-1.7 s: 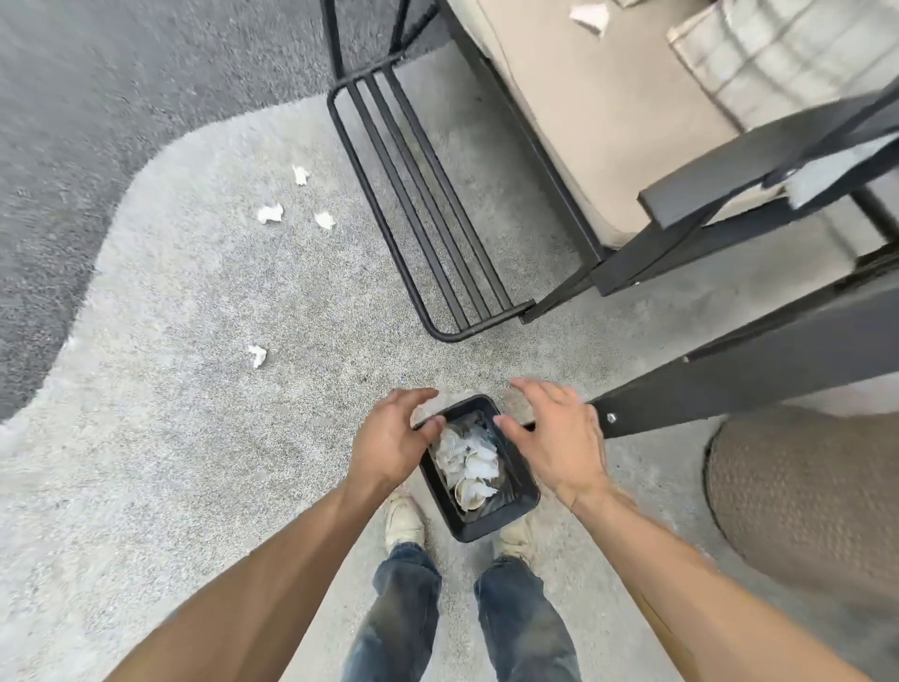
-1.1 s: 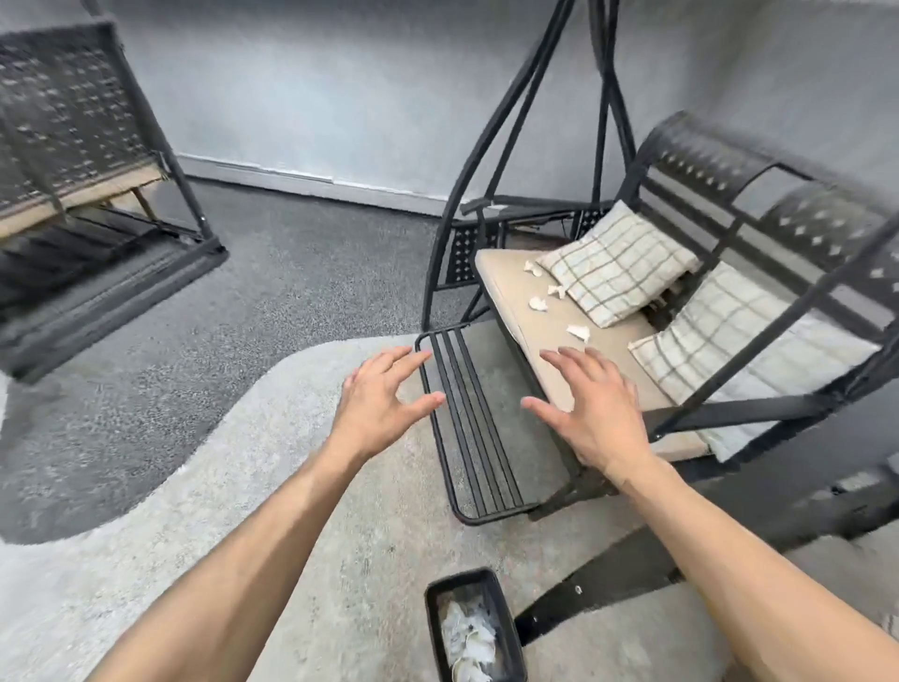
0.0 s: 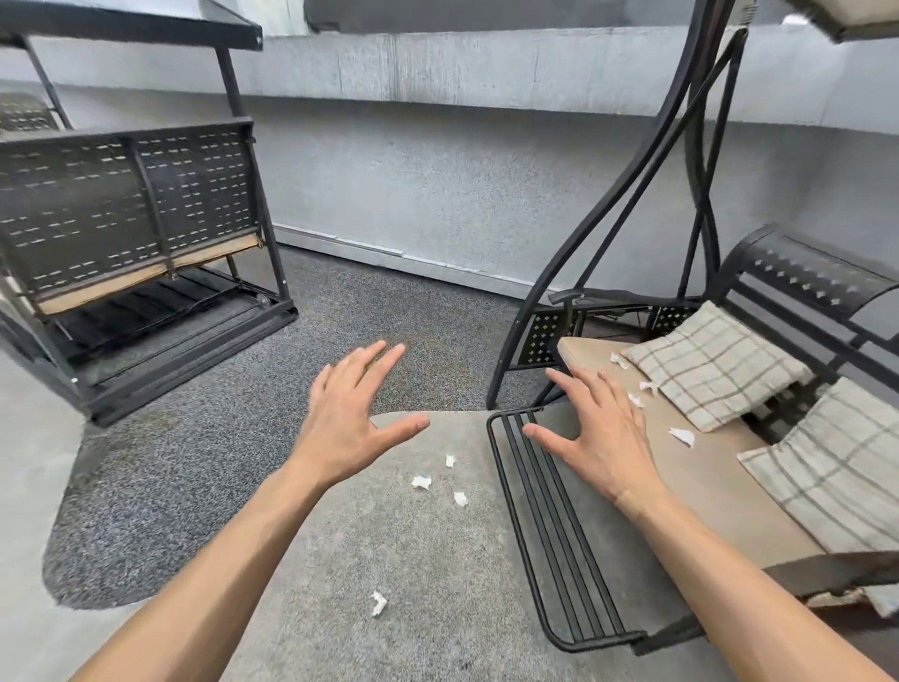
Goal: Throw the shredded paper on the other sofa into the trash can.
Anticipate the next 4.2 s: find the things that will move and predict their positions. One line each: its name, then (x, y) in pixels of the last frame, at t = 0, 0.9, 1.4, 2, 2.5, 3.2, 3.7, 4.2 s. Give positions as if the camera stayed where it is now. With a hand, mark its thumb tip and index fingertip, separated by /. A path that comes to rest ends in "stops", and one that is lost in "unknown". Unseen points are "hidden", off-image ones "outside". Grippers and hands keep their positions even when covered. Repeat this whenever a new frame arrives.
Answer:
left hand: (421, 415)/(397, 341) (474, 306)/(462, 269) (504, 277)/(499, 252) (556, 276)/(567, 262) (619, 294)/(635, 285) (623, 320)/(634, 313) (605, 361)/(618, 358) (620, 365)/(624, 369)
right hand: (524, 424)/(546, 367) (521, 323)/(540, 295) (542, 282)/(561, 266) (591, 294)/(620, 288) (645, 314)/(677, 315) (661, 342)/(687, 348) (658, 407)/(677, 412) (678, 432)/(682, 434)

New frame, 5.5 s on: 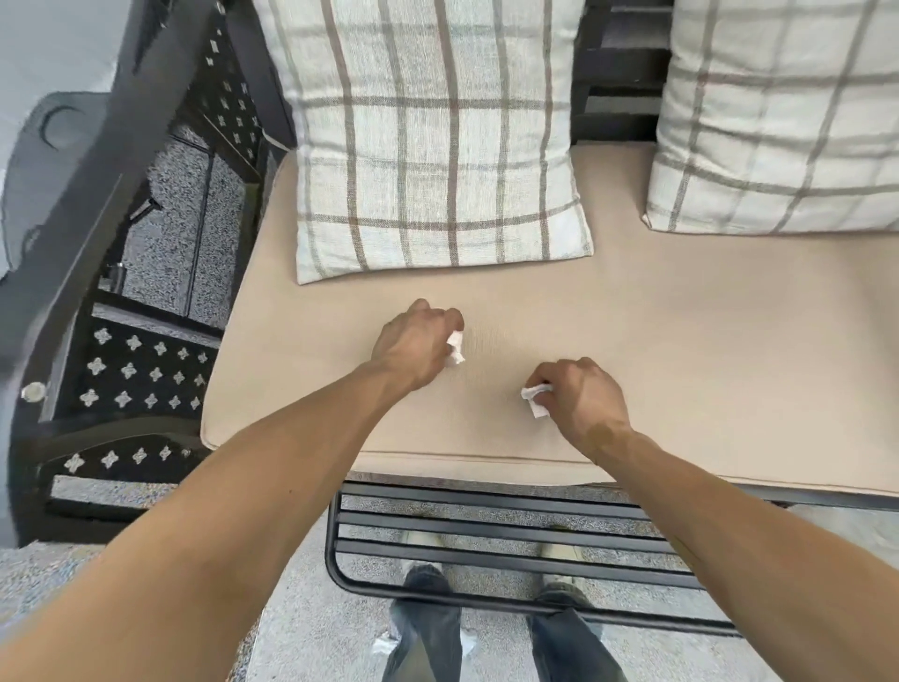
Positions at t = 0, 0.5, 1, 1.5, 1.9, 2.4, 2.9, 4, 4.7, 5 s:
crumpled white paper scrap: (455, 347) (524, 276) hidden hidden hidden hidden hidden outside outside outside
crumpled white paper scrap: (537, 399) (795, 289) hidden hidden hidden hidden hidden outside outside outside
left hand: (447, 341)/(458, 322) (524, 254)/(538, 250) unknown
right hand: (543, 389)/(530, 389) (804, 254)/(774, 237) unknown

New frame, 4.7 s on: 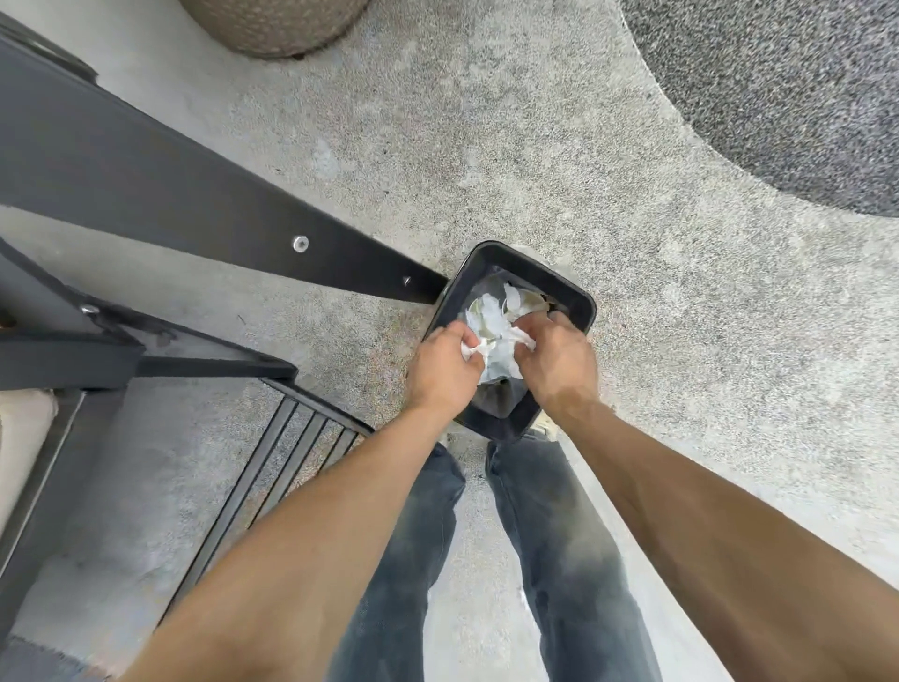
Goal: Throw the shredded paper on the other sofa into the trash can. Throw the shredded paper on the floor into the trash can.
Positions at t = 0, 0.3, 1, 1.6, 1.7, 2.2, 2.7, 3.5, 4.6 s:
left hand: (475, 356)/(475, 348) (473, 348)/(473, 338) (552, 296)/(533, 199) unknown
right hand: (528, 345)/(522, 323) (523, 348)/(520, 327) (662, 286)/(730, 168) unknown

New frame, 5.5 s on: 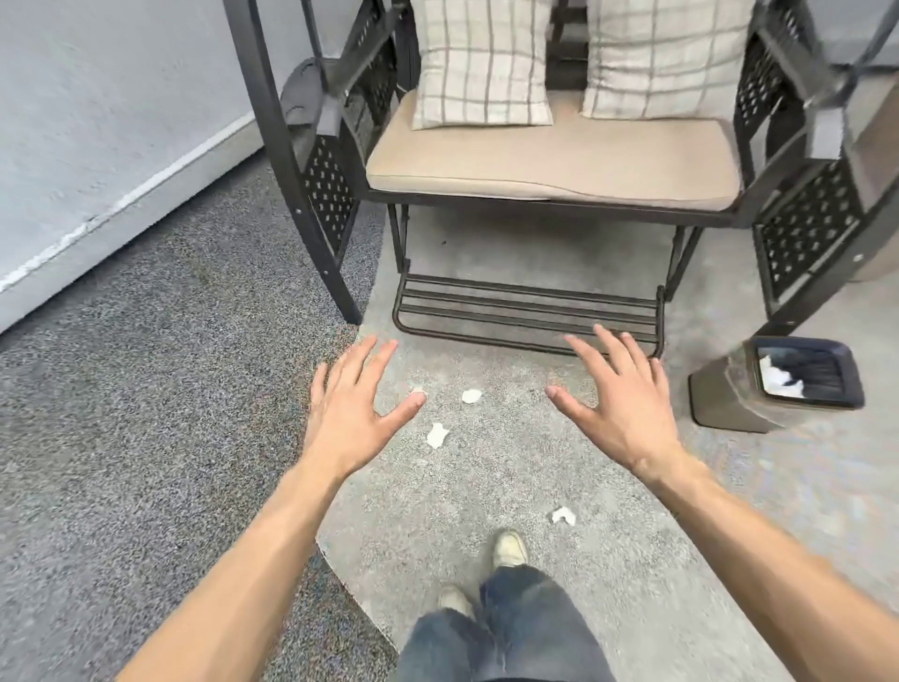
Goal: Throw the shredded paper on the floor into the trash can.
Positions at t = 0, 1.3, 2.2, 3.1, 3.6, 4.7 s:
small white paper scrap: (417, 391) (417, 391) (417, 391) (424, 395) (435, 387) (526, 110)
rounded white paper scrap: (472, 395) (472, 395) (472, 395) (467, 398) (478, 395) (692, 149)
bent white paper scrap: (563, 516) (563, 516) (530, 455) hidden hidden hidden
left hand: (420, 393)/(392, 339) (435, 441)/(442, 416) (436, 433)/(441, 430) (422, 397)/(423, 392) (433, 388)/(431, 385) (518, 122)/(516, 102)
right hand: (552, 387)/(571, 336) (545, 501)/(559, 483) (527, 456)/(525, 452) (474, 403)/(469, 395) (479, 398)/(479, 392) (697, 184)/(705, 160)

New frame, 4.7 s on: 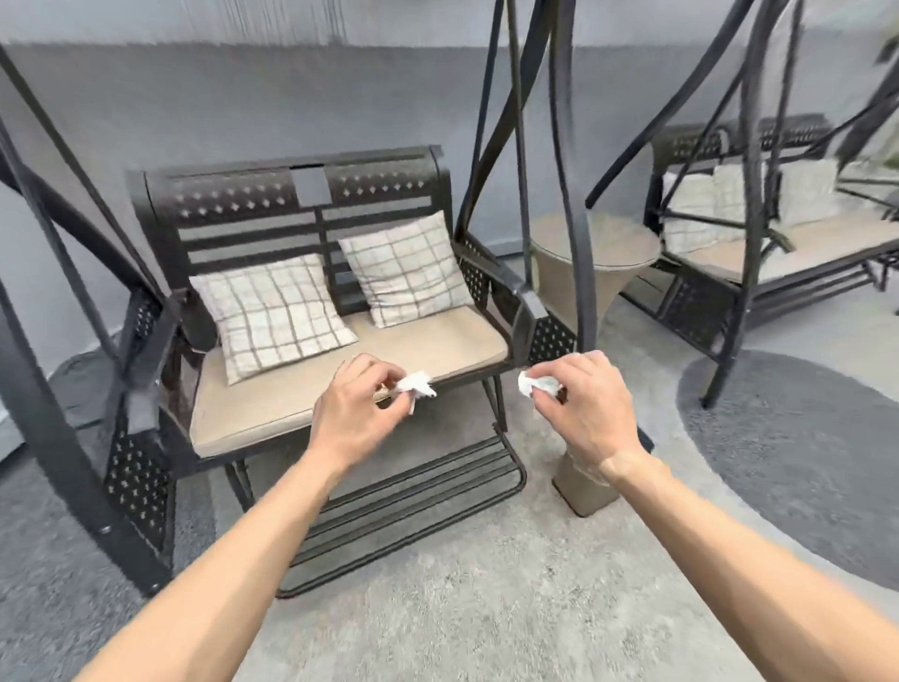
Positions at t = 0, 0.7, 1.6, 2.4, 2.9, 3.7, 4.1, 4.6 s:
small white paper scrap: (414, 384) (653, 365) (710, 308) (688, 270) (662, 305) (605, 424) hidden hidden
rounded white paper scrap: (537, 384) (787, 406) (796, 321) (740, 273) (706, 311) (621, 429) hidden hidden
left hand: (411, 392)/(405, 381) (639, 373)/(636, 361) (700, 310)/(697, 305) (679, 278)/(680, 274) (654, 315)/(652, 311) (602, 431)/(597, 428) (602, 435)/(596, 431) (616, 375)/(609, 372)
right hand: (541, 394)/(538, 381) (777, 417)/(779, 405) (783, 328)/(786, 319) (733, 284)/(735, 277) (699, 320)/(699, 314) (621, 434)/(618, 431) (620, 434)/(617, 430) (640, 377)/(637, 369)

